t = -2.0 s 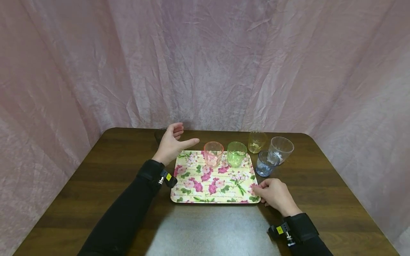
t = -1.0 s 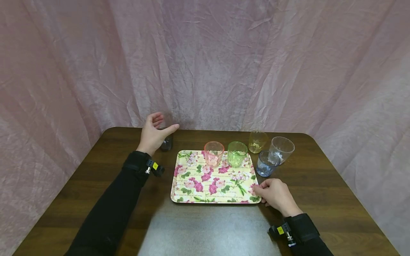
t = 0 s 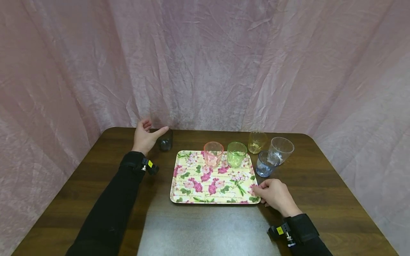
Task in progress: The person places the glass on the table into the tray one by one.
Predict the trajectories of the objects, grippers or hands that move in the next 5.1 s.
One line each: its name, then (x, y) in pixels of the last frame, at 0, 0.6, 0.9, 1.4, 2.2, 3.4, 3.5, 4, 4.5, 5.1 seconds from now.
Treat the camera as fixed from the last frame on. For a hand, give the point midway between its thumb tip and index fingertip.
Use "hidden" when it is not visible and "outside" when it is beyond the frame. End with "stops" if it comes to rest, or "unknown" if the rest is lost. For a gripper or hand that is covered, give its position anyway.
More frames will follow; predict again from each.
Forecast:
dark gray glass: (164, 140) (164, 140) (164, 140) (165, 139) (163, 138) (167, 133) (168, 133) (171, 132) (175, 133) (179, 135)
left hand: (156, 123) (161, 131) (163, 133) (164, 135) (163, 134) (167, 129) (168, 129) (172, 129) (176, 129) (179, 132)

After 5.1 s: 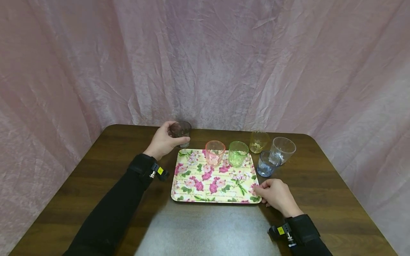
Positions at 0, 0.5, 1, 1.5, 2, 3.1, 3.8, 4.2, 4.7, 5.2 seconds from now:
dark gray glass: (181, 134) (184, 138) (187, 143) (190, 149) (191, 152) stops
left hand: (181, 131) (184, 135) (187, 141) (190, 146) (191, 148) (190, 147) (172, 138) (167, 153) (172, 176) (173, 183)

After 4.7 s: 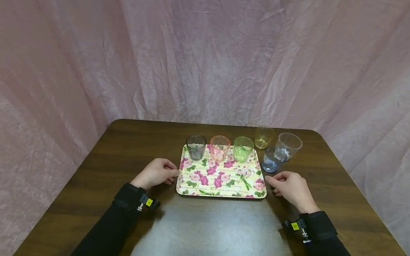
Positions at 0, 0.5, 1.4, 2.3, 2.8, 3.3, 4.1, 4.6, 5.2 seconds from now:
blue glass: (274, 160) (274, 160) (274, 160) (275, 160) (277, 160) (276, 155) (266, 150) (261, 149) (255, 148)
left hand: (177, 171) (177, 177) stops
right hand: (267, 179) (280, 163) (272, 159) (272, 159) (275, 159) (273, 155) (261, 151) (256, 149) (250, 149)

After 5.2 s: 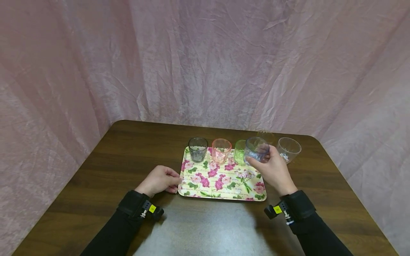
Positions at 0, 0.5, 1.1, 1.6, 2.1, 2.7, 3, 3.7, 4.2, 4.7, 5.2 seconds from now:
blue glass: (256, 151) (249, 151) (244, 149) (238, 149) (229, 149) (219, 151) (215, 153) (206, 160) (201, 165) (198, 170) (196, 172)
right hand: (251, 152) (246, 152) (241, 150) (234, 149) (225, 149) (216, 152) (211, 155) (202, 162) (198, 168) (196, 171) (194, 173)

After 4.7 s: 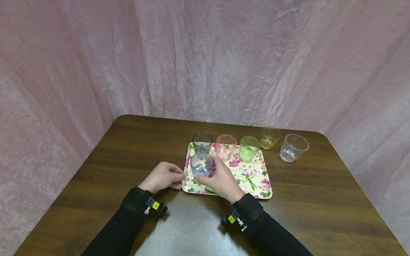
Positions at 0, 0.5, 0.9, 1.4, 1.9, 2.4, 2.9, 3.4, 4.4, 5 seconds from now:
right hand: (200, 168) (198, 169) (198, 170) (201, 168) (211, 160) (223, 152) (233, 148) (245, 144) (268, 143) (280, 149)

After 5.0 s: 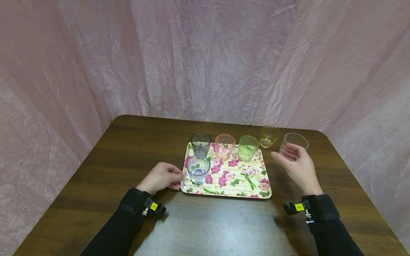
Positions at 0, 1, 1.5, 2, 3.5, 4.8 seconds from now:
right hand: (279, 149) (302, 150) (302, 147) (296, 145) (292, 144) (297, 142)

